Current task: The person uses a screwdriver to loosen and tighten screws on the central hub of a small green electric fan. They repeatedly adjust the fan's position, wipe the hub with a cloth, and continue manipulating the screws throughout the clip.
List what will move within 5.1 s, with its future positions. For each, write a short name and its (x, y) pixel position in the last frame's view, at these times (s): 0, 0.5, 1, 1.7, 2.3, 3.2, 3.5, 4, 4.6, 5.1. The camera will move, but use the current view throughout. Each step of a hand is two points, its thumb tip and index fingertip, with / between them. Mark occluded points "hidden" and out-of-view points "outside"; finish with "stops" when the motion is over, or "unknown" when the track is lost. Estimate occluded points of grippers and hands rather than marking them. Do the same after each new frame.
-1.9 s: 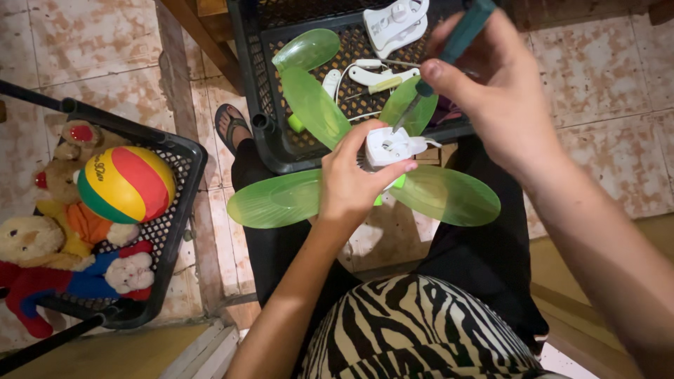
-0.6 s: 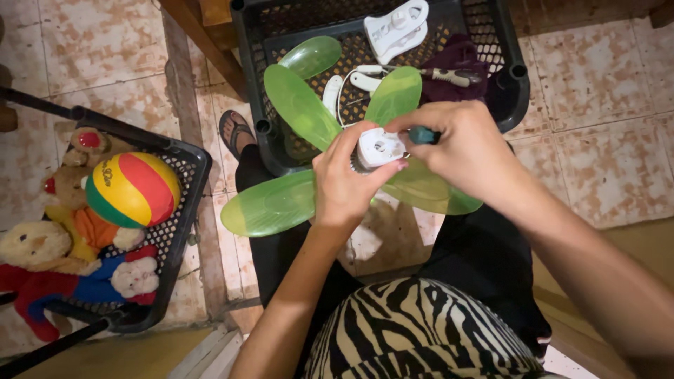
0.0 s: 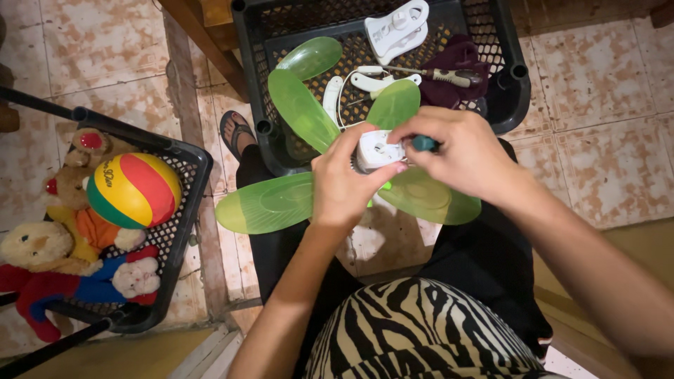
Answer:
small fan with green blades and white hub: (372, 159) (364, 161) (365, 161) (371, 169) (375, 175) (381, 174) (378, 164) (409, 154) (391, 130) (394, 130)
screwdriver with teal handle: (423, 143) (430, 138) (434, 151) (431, 137) (430, 156) (441, 133) (481, 176) (451, 197) (433, 142) (428, 147)
left hand: (402, 165)/(372, 130) (399, 169)/(375, 129) (403, 168)/(377, 133) (409, 182)/(386, 144) (408, 183)/(381, 143) (409, 184)/(383, 144) (403, 167)/(369, 139) (418, 136)/(392, 116) (363, 117)/(371, 108) (362, 131)/(373, 124)
right hand: (408, 147)/(393, 136) (395, 145)/(397, 140) (406, 149)/(400, 140) (405, 151)/(410, 142) (415, 162)/(400, 146) (416, 143)/(403, 130) (443, 174)/(433, 161) (448, 184)/(430, 178) (408, 158)/(416, 91) (401, 160)/(405, 87)

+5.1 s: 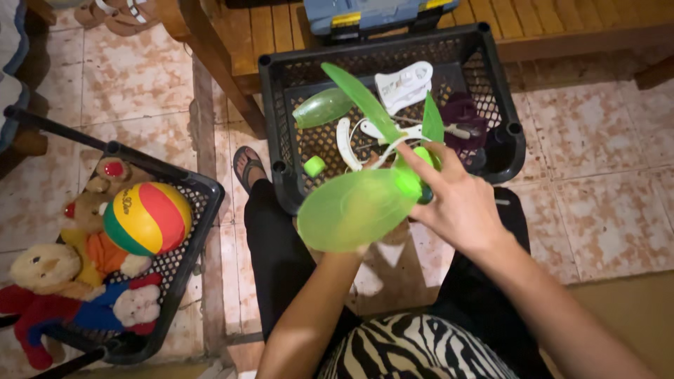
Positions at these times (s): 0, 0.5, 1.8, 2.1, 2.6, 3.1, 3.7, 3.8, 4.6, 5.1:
small fan with green blades and white hub: (395, 177) (425, 169) (447, 215) (450, 218) (443, 220) (443, 217) (434, 172) (434, 185) (407, 199) (397, 198)
screwdriver with teal handle: (424, 194) (469, 180) hidden hidden hidden hidden hidden hidden (529, 272) (470, 254)
left hand: (366, 176)/(377, 170) (373, 166)/(382, 162) (333, 37)/(333, 31) (325, 36)/(333, 32) (323, 43)/(340, 37) (313, 31)/(324, 28) (453, 209)/(432, 143) (460, 215)/(450, 153) (433, 224)/(427, 176) (419, 217)/(412, 172)
right hand: (401, 204)/(405, 141) (430, 175)/(446, 136) (459, 187)/(442, 184) (466, 194)/(448, 190) (464, 196)/(447, 192) (465, 204)/(447, 199) (460, 177)/(433, 168) (451, 171)/(431, 171) (473, 249)/(464, 221) (417, 256)/(423, 214)

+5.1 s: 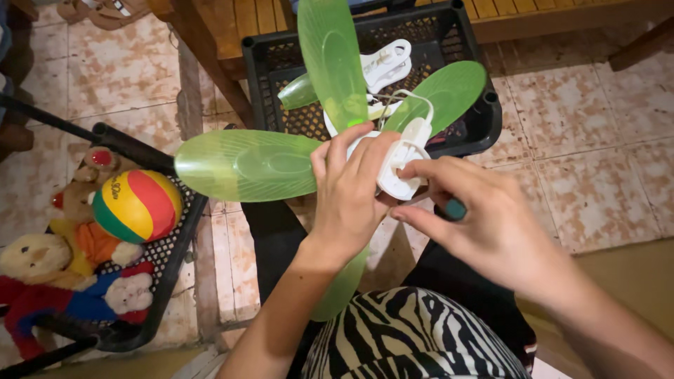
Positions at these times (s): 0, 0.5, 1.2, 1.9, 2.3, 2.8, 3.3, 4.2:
small fan with green blades and white hub: (381, 163) (378, 159) (388, 164) (371, 147) (360, 137) (362, 84) outside outside
screwdriver with teal handle: (454, 208) (441, 216) (523, 167) (473, 138) (440, 125) (474, 67) outside outside
left hand: (404, 183)/(395, 135) (405, 187)/(391, 134) (412, 190)/(407, 139) (399, 165)/(386, 123) (380, 155)/(371, 116) (389, 106)/(379, 59) (406, 14)/outside (394, 4)/outside
right hand: (403, 216)/(407, 173) (397, 208)/(391, 202) outside/(657, 169) (616, 57)/(561, 136) (536, 49)/(505, 117) outside/(561, 50) outside outside

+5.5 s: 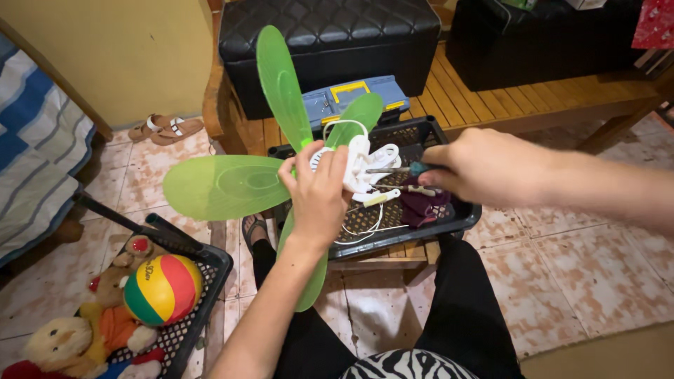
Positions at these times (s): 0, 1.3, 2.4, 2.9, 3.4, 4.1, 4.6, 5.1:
small fan with green blades and white hub: (335, 168) (337, 183) (338, 192) (340, 193) (348, 204) (353, 232) stops
screwdriver with teal handle: (417, 168) (416, 171) (410, 175) (415, 177) (444, 153) (370, 240) (375, 231) (428, 219)
left hand: (350, 179)/(345, 148) (359, 192)/(347, 159) (355, 204)/(347, 174) (353, 206)/(349, 172) (370, 217)/(355, 184) (378, 255)/(368, 216) (372, 252)/(365, 218) (373, 232)/(351, 210)
right hand: (423, 181)/(434, 172) (431, 184)/(426, 155) (418, 180)/(428, 160) (431, 186)/(425, 162) (442, 174)/(450, 159) (389, 240)/(373, 228) (390, 237)/(380, 226) (408, 234)/(398, 237)

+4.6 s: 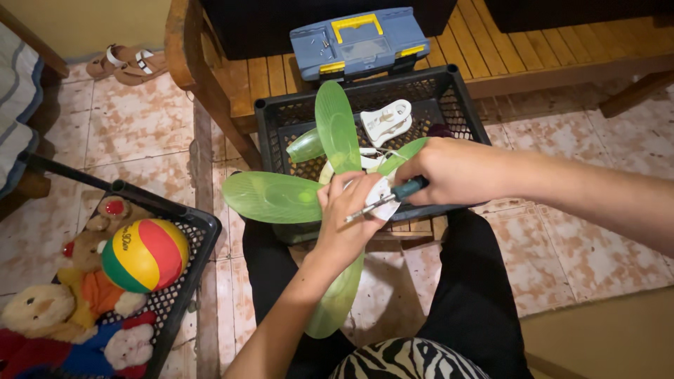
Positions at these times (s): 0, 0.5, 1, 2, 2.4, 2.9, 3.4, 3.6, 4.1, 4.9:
small fan with green blades and white hub: (363, 195) (366, 192) (412, 181) (411, 172) (421, 172) (438, 193) (437, 221) (443, 230) (438, 202) (456, 219)
screwdriver with teal handle: (395, 195) (452, 179) (430, 223) (440, 154) hidden hidden hidden hidden hidden hidden
left hand: (389, 216)/(383, 179) (390, 193)/(365, 168) (426, 182)/(396, 149) (361, 164)/(378, 161) (361, 172)/(367, 169) (302, 101)/(305, 91) (324, 67)/(326, 69) (321, 72)/(324, 66) (401, 148)/(406, 138) (440, 235)/(454, 214)
right hand: (413, 202)/(401, 189) (429, 195)/(416, 198) (449, 196)/(415, 192) (408, 178)/(429, 139) (438, 165)/(437, 152) (460, 186)/(438, 181) (459, 201)/(433, 202) (465, 214)/(439, 213) (471, 191)/(434, 185) (477, 209)/(438, 200)

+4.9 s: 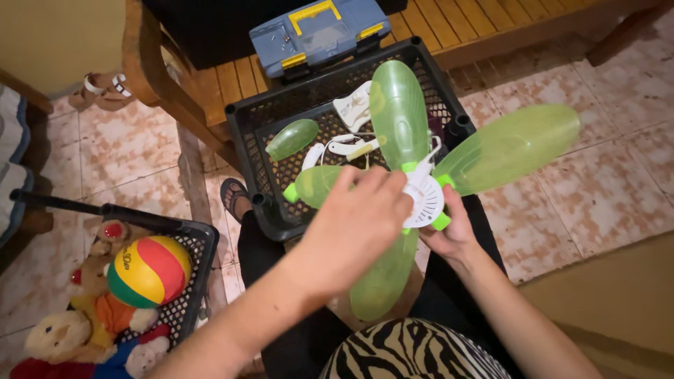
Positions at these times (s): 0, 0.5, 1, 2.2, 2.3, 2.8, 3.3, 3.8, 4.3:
small fan with green blades and white hub: (419, 200) (411, 198) (411, 190) (411, 181) (410, 183) (420, 192) (417, 191) (413, 196) (409, 198)
left hand: (390, 223)/(400, 200) (383, 226)/(392, 203) (394, 202)/(384, 179) (386, 207)/(395, 176) (386, 210)/(390, 180) (405, 220)/(400, 194) (412, 230)/(408, 203) (417, 244)/(412, 223) (409, 247)/(403, 226)
right hand: (449, 184)/(408, 181) (441, 180)/(407, 178) (444, 172)/(408, 177) (448, 167)/(416, 167) (446, 171)/(415, 172) (465, 184)/(412, 170) (452, 178)/(409, 173) (428, 188)/(408, 192) (452, 185)/(409, 175)

